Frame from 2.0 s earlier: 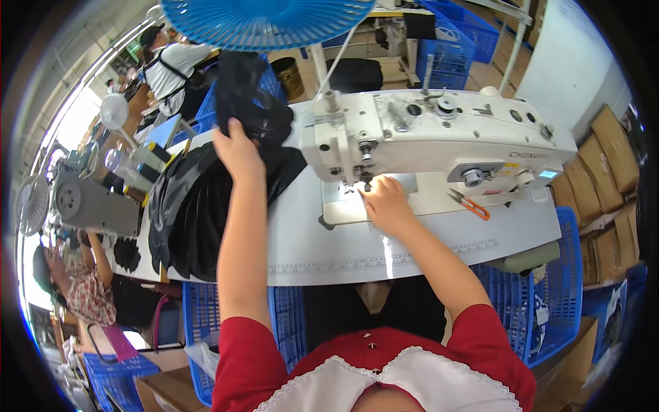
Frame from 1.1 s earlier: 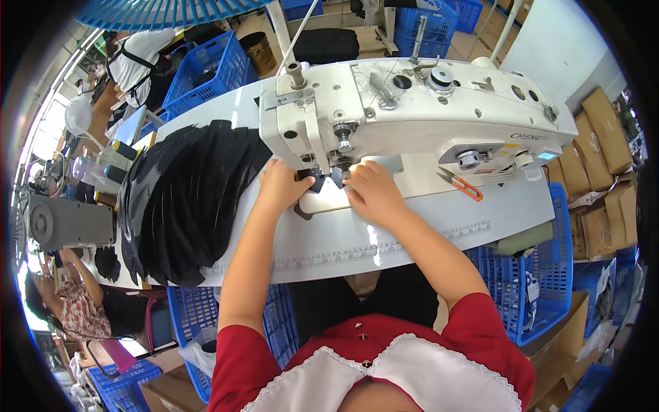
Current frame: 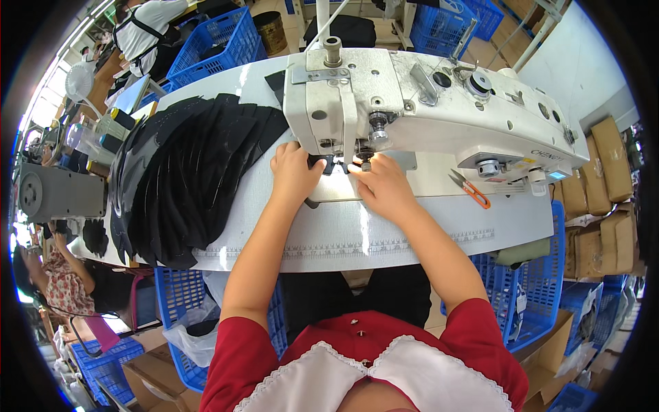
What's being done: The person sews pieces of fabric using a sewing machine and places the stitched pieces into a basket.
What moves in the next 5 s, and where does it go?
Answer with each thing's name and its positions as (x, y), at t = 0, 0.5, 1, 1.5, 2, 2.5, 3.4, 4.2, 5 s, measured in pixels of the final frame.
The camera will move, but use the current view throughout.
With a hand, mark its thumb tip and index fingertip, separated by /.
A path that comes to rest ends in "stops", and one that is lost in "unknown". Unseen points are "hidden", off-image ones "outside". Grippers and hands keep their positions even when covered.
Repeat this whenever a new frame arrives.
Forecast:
black fabric piece: (322, 164) (326, 165) (326, 164) (317, 160) (315, 158) (316, 159) hidden (334, 29) (298, 152)
left hand: (321, 163)/(313, 153) (325, 169)/(314, 163) (323, 169)/(318, 154) (323, 158)/(318, 145) (319, 157)/(314, 146) (320, 156)/(315, 147) (283, 95)/(279, 92) (287, 116)/(274, 85) (306, 198)/(325, 181)
right hand: (362, 185)/(358, 176) (362, 187)/(355, 174) (361, 186)/(348, 169) (354, 179)/(348, 165) (357, 181)/(354, 164) (354, 180)/(353, 165) (352, 179)/(354, 168) (380, 132)/(381, 118) (377, 181)/(373, 172)

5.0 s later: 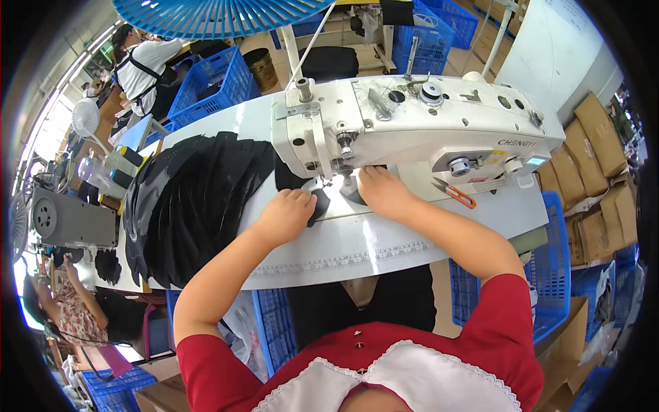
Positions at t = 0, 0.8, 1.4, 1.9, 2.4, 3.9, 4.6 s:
black fabric piece: (292, 179) (309, 189) (304, 186) (303, 185) (297, 183) (285, 176) (285, 175)
left hand: (303, 219)/(319, 203) (315, 219)/(323, 201) (317, 207)/(322, 191) (317, 208)/(323, 191) (317, 206)/(321, 191) (315, 197)/(318, 191) (312, 196)/(316, 187)
right hand: (366, 198)/(362, 191) (350, 211)/(346, 204) (351, 202)/(342, 193) (352, 203)/(345, 194) (352, 201)/(340, 191) (352, 200)/(344, 193) (349, 196)/(340, 183)

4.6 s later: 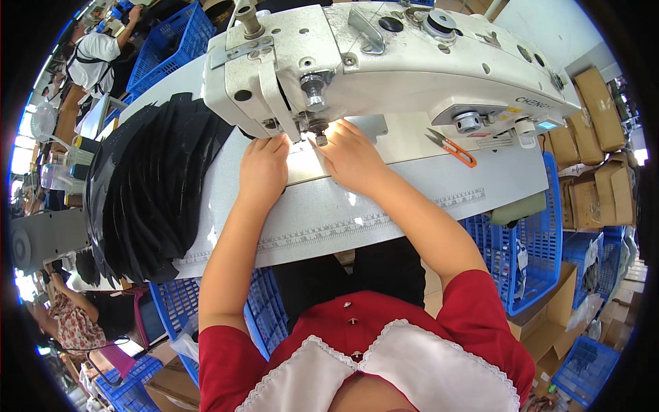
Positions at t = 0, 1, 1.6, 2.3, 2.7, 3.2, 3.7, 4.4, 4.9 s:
black fabric piece: (248, 134) (246, 131) (292, 283) (216, 289) (201, 301) (201, 301) hidden hidden hidden
black fabric piece: hidden hidden hidden hidden hidden (104, 206) (141, 73) hidden hidden
left hand: (282, 155)/(286, 144) (284, 157)/(285, 140) (279, 278)/(273, 258) (238, 291)/(239, 292) (166, 300)/(165, 299) (93, 254)/(88, 260) (118, 106)/(112, 109) (272, 89)/(277, 79) (276, 118)/(270, 102)
right hand: (326, 152)/(315, 137) (331, 151)/(325, 140) (339, 148)/(319, 134) (341, 145)/(321, 131) (341, 145)/(322, 130) (332, 152)/(318, 137) (326, 150)/(317, 138) (315, 150)/(329, 135) (318, 155)/(329, 138)

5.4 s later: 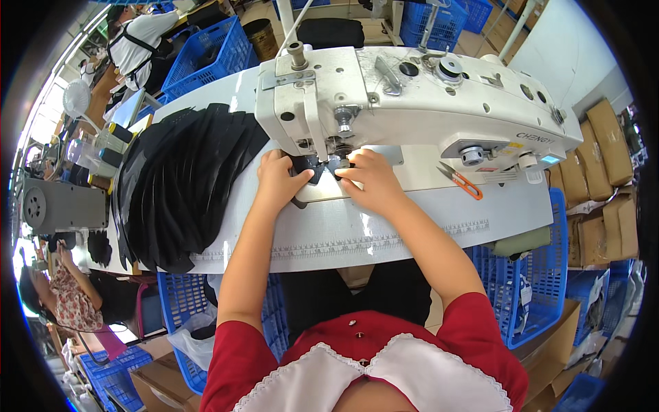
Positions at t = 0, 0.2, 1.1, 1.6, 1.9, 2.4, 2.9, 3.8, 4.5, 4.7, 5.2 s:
black fabric piece: (313, 168) (310, 166) (310, 165) (312, 166) (310, 165) (306, 164) (307, 159) (307, 158) (303, 66) (302, 41) (319, 40)
left hand: (309, 174)/(293, 172) (310, 171)/(295, 169) (310, 165)/(303, 157) (314, 170)/(305, 164) (314, 169)/(304, 165) (312, 165)/(307, 154) (312, 160)/(306, 150) (313, 159)/(306, 148) (295, 117)/(295, 108) (273, 57)/(274, 51) (267, 57)/(263, 35)
right hand: (346, 181)/(342, 176) (347, 182)/(338, 170) (346, 179)/(337, 168) (346, 184)/(335, 172) (346, 182)/(334, 169) (346, 182)/(341, 170) (341, 180)/(336, 160) (342, 181)/(342, 165) (343, 181)/(349, 172) (344, 183)/(349, 164) (373, 128)/(376, 118)

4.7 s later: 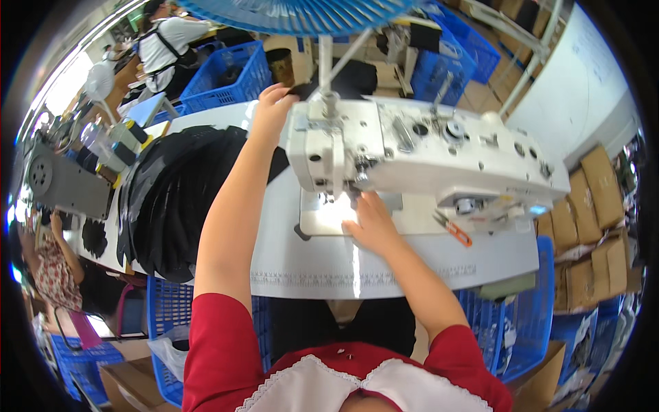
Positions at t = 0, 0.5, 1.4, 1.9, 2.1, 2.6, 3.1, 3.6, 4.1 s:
black fabric piece: (335, 84) (347, 84) (308, 194) (316, 200) (317, 201) (317, 198) (314, 196) (309, 193) (299, 188)
left hand: (307, 94)/(308, 88) (304, 94)/(302, 71) (301, 232)/(323, 222) (316, 230)/(326, 217) (314, 232)/(327, 218) (316, 228)/(330, 215) (318, 224)/(329, 211) (319, 222)/(329, 209) (322, 217)/(330, 211)
right hand: (351, 221)/(358, 205) (383, 174)/(387, 165) (379, 227)/(364, 213) (357, 231)/(355, 223) (353, 230)/(350, 220) (355, 225)/(351, 215) (355, 222)/(349, 212) stops

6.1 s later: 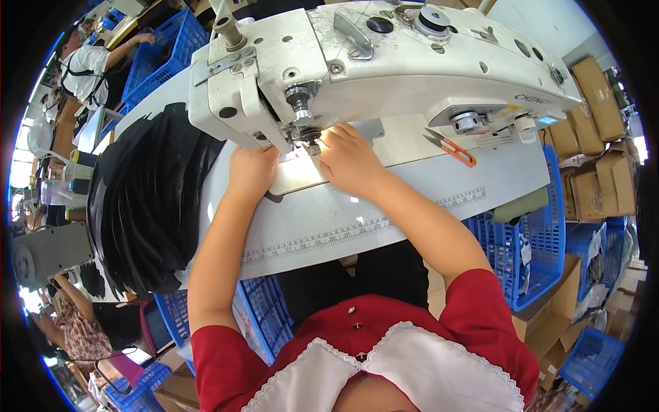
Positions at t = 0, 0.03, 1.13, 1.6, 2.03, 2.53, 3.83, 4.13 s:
black fabric piece: hidden hidden (201, 142) (215, 337) (218, 297) (205, 310) hidden hidden
left hand: (273, 155)/(273, 153) (273, 155)/(272, 153) (270, 199)/(263, 185) (207, 304)/(203, 299) (235, 293)/(235, 291) (119, 296)/(129, 288) (257, 101)/(268, 96) (262, 117)/(259, 103)
right hand: (323, 156)/(314, 148) (323, 156)/(314, 148) (332, 153)/(319, 141) (343, 144)/(322, 128) (342, 145)/(322, 129) (342, 143)/(324, 127) (321, 153)/(326, 146) (321, 156)/(326, 151)

